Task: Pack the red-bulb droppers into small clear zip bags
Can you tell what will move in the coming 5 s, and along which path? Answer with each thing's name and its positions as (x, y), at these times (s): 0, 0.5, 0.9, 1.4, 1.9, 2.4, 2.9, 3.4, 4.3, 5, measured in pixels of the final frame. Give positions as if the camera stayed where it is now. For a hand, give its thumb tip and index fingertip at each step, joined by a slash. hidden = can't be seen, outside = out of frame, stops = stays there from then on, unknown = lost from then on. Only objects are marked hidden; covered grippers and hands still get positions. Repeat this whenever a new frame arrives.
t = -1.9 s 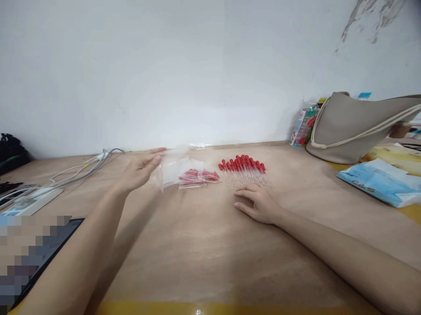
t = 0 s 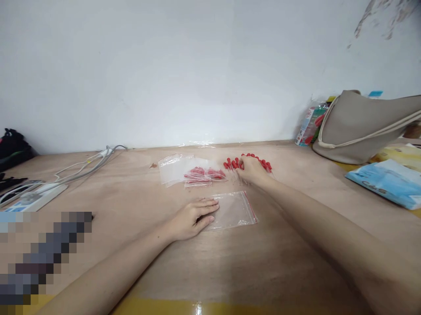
red-bulb dropper: hidden (242, 168) (257, 188) (241, 205) (233, 209) stops
red-bulb dropper: hidden hidden hidden hidden hidden (253, 162) (248, 158) (265, 189) (233, 210) (233, 210)
right hand: (241, 168)/(239, 167) (239, 167)/(241, 158) (258, 184)/(264, 175) (252, 207)/(254, 202) (246, 207)/(238, 205) (248, 158)/(248, 156) (242, 151)/(241, 153) (273, 173)/(277, 178) (250, 207)/(247, 206) (248, 155)/(249, 150)

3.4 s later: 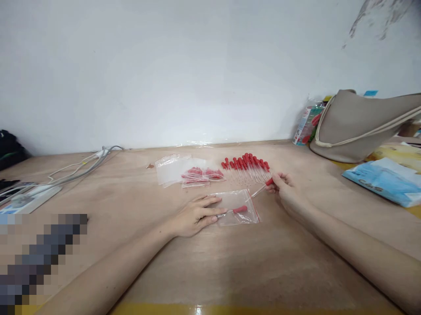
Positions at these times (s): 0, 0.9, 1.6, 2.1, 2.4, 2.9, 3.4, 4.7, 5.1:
red-bulb dropper: (262, 188) (231, 210) stops
red-bulb dropper: hidden hidden (251, 162) (254, 158) (263, 179) (238, 199) (229, 205) stops
red-bulb dropper: hidden hidden hidden hidden hidden hidden hidden (257, 185) (239, 198)
left hand: (215, 218)/(227, 210) (217, 219)/(224, 201) (217, 220)/(226, 205) unknown
right hand: (271, 173)/(274, 177) (247, 206)/(245, 206) (245, 155)/(247, 150) (246, 148)/(247, 152) (267, 158)/(269, 165) (250, 195)/(251, 194) (246, 202)/(242, 190) (264, 172)/(267, 174) (246, 198)/(249, 194)

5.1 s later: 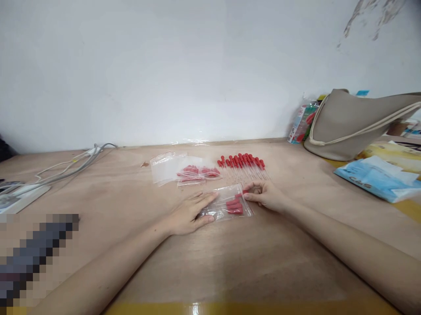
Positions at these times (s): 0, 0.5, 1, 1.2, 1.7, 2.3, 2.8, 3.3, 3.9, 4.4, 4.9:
clear zip bag: (228, 203) (226, 201) (227, 202) (227, 201) (227, 202) (227, 202) (227, 202) (227, 202) (228, 202) (232, 201) (236, 197)
red-bulb dropper: (227, 213) (227, 213) (227, 213) (227, 213) (227, 213) (227, 213) (227, 213) (227, 213) (227, 213) (235, 211) (239, 207)
red-bulb dropper: (226, 208) (226, 208) (226, 208) (226, 208) (226, 208) (226, 208) (226, 208) (226, 208) (226, 208) (234, 207) (238, 203)
red-bulb dropper: (226, 204) (226, 204) (226, 204) (226, 204) (226, 204) (226, 204) (226, 204) (226, 204) (226, 204) (232, 203) (235, 198)
red-bulb dropper: (235, 196) (227, 198) (222, 198) (222, 198) (222, 198) (222, 198) (222, 198) (222, 198) (222, 198) (229, 198) (234, 194)
red-bulb dropper: hidden hidden hidden hidden (245, 162) (258, 180) (243, 186) (233, 193) (223, 196) (227, 194) (230, 190)
right hand: (242, 196)/(244, 192) (240, 194)/(239, 192) (246, 182)/(243, 183) (252, 162)/(249, 161) (242, 158)/(243, 156) (262, 161)/(264, 164) (250, 175)/(254, 178) (238, 193)/(240, 188) (233, 194)/(236, 197) (241, 190)/(240, 189) (245, 187)/(243, 184)

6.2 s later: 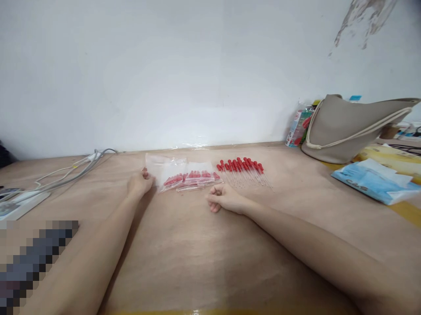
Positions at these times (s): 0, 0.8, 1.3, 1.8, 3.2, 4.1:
clear zip bag: (164, 170) (224, 205) (224, 206) (226, 207) (225, 205) (228, 204)
red-bulb dropper: hidden (245, 168) (242, 164) (252, 187) (232, 206) (228, 213)
left hand: (154, 174)/(150, 173) (211, 228)/(222, 213) (209, 226)/(218, 213) (210, 224)/(219, 211) (208, 219)/(214, 209) (208, 218)/(215, 208)
right hand: (202, 197)/(210, 199) (241, 168)/(244, 170) (243, 165)/(244, 169) (245, 187)/(257, 170) (243, 207)/(243, 202) (241, 196)/(244, 193)

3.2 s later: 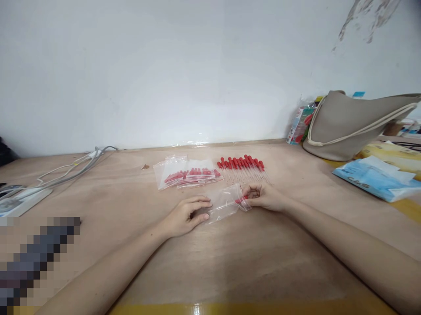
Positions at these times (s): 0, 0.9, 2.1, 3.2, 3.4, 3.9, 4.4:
red-bulb dropper: hidden hidden (255, 176) (233, 203) (230, 204) stops
left hand: (209, 216)/(214, 206) (208, 215)/(215, 205) (209, 217)/(219, 209) (211, 220)/(216, 199) (211, 220)/(216, 200) (210, 218)/(209, 212) (209, 219)/(218, 206)
right hand: (244, 204)/(244, 199) (242, 194)/(245, 190) (252, 171)/(255, 157) (246, 203)/(240, 199) (247, 198)/(242, 197) (241, 167)/(241, 168) (242, 163)/(243, 165)

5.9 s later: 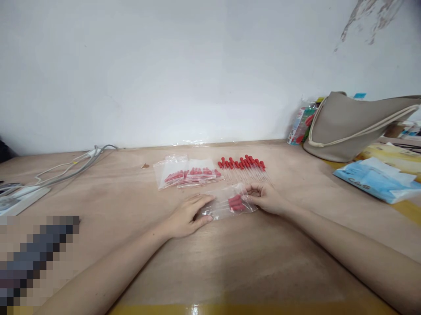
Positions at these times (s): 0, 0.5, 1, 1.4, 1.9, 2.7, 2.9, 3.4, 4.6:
red-bulb dropper: hidden hidden (244, 165) (257, 180) (256, 182) (231, 194) (226, 197) stops
right hand: (242, 198)/(241, 196) (250, 175)/(250, 176) (244, 165)/(245, 169) (253, 176)/(261, 164) (256, 177)/(262, 177) (238, 190)/(239, 191) (238, 193)/(236, 195) (241, 172)/(242, 173) (256, 177)/(263, 175)

